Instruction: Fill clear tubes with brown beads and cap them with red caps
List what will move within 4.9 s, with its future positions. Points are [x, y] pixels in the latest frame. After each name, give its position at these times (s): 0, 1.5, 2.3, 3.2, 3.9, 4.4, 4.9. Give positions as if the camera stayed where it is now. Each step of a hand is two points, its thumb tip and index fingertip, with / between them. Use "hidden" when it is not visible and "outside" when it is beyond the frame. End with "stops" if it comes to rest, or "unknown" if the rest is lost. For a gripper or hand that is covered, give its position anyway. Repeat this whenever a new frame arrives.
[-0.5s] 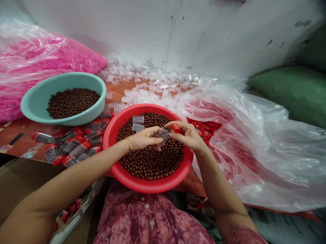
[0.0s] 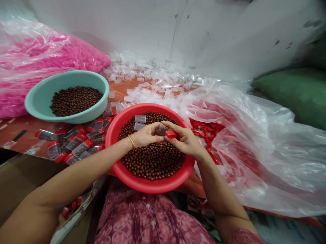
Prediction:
clear plastic tube: [161, 130] [167, 144] [118, 117] hidden hidden hidden hidden
red cap: [171, 134] [174, 143] [121, 109] hidden hidden hidden hidden
clear plastic tube: [141, 137] [141, 137] [141, 137] [138, 138] [152, 141] [161, 132] [155, 139]
red cap: hidden hidden hidden hidden hidden [206, 135] [225, 139]
left hand: [169, 140]/[168, 130] [168, 152]/[164, 150] [129, 121]/[125, 118] [139, 135]/[142, 137] [151, 142]/[150, 143] [170, 137]/[165, 133] [161, 143]/[157, 143]
right hand: [167, 137]/[162, 123] [177, 120]/[162, 127] unknown

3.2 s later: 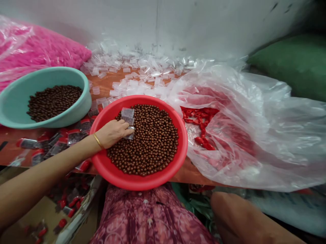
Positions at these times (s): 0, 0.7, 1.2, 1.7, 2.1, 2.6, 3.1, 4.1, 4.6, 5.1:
clear plastic tube: [129, 134] [146, 134] [150, 124] [145, 132] [147, 122] [150, 130] [147, 130] [144, 127] [143, 130] [142, 128]
red cap: hidden hidden [199, 120] [211, 122] [201, 122] [161, 120] [160, 124] [157, 119] [153, 118] [156, 115]
left hand: [126, 132]/[131, 133] [141, 137]/[141, 138] [157, 130]/[153, 126] [152, 136]/[147, 137] [156, 132]/[152, 124] [160, 138]/[156, 132] [156, 142]/[159, 129] [155, 135]/[154, 129] [148, 141]/[150, 135] [151, 143]/[152, 132]

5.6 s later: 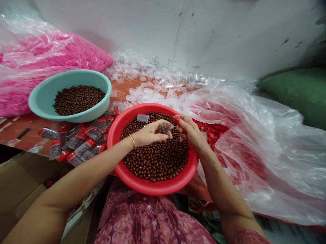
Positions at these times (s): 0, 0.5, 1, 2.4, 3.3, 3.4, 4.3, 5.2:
clear plastic tube: [165, 129] [166, 130] [165, 135] hidden [31, 154] stops
red cap: [177, 118] [172, 123] [171, 130] hidden [42, 147] stops
clear plastic tube: [144, 129] [144, 129] [144, 129] [144, 129] [160, 133] [162, 131] [165, 133] [164, 140]
red cap: hidden hidden hidden hidden [200, 130] [197, 129] [176, 128] [171, 138]
left hand: [168, 139]/[172, 128] [173, 138]/[170, 132] [172, 142]/[170, 138] unknown
right hand: [176, 121]/[173, 120] [175, 125]/[167, 120] [175, 134]/[167, 127] [207, 134]/[212, 136] [198, 135]/[196, 136] [196, 135]/[193, 136] [179, 129]/[174, 128] [174, 144]/[166, 131]

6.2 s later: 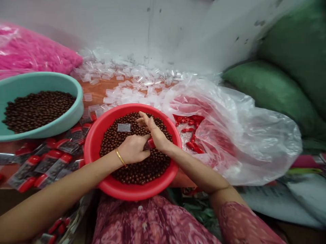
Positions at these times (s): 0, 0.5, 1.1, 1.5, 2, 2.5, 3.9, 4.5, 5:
clear plastic tube: [124, 127] [124, 127] [132, 131] [137, 130] [145, 129] [142, 131] [148, 134] [146, 135] [145, 134]
red cap: hidden hidden [194, 125] [188, 131] [172, 130] [167, 130] [157, 122] [150, 127] [151, 127]
right hand: [151, 117]/[137, 112] [186, 125]/[189, 128] [191, 128]/[194, 121] [184, 131]/[185, 123] [167, 134]/[166, 126] [161, 131]/[157, 130] [159, 126]/[154, 121] [158, 135]/[153, 131] [157, 134]/[149, 124]

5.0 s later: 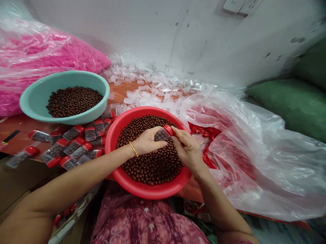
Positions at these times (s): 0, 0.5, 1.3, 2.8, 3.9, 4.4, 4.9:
clear plastic tube: [161, 136] [159, 140] [160, 151] hidden hidden hidden hidden
red cap: [169, 130] [165, 139] [166, 150] hidden hidden hidden hidden
bunch of clear plastic tubes: hidden hidden hidden hidden [152, 99] [152, 100] [160, 94]
left hand: [169, 145]/[166, 137] [166, 149]/[163, 144] [163, 157]/[165, 152] unknown
right hand: [173, 138]/[168, 127] [171, 148]/[163, 137] [163, 122]/[150, 119] [199, 130]/[195, 126] [195, 123]/[192, 118] [158, 97]/[163, 100] [162, 88]/[156, 89]

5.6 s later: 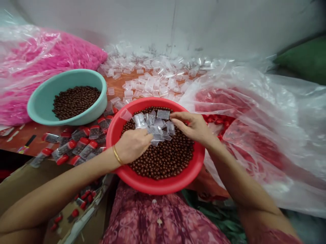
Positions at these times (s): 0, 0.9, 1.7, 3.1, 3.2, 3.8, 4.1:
clear plastic tube: hidden [170, 138] [159, 148] [168, 136] [172, 134] stops
red cap: hidden hidden [207, 133] [189, 131] [190, 131] [187, 137] [191, 137]
left hand: [150, 141]/[149, 141] [167, 143]/[165, 140] [155, 149]/[153, 151] [170, 143]/[168, 143] [174, 140]/[173, 139] [177, 146]/[175, 141] [176, 145]/[178, 138]
right hand: [172, 120]/[166, 119] [174, 144]/[169, 135] [207, 135]/[206, 134] [191, 133]/[180, 130] [192, 133]/[182, 130] [180, 142]/[177, 130] [181, 138]/[178, 130]

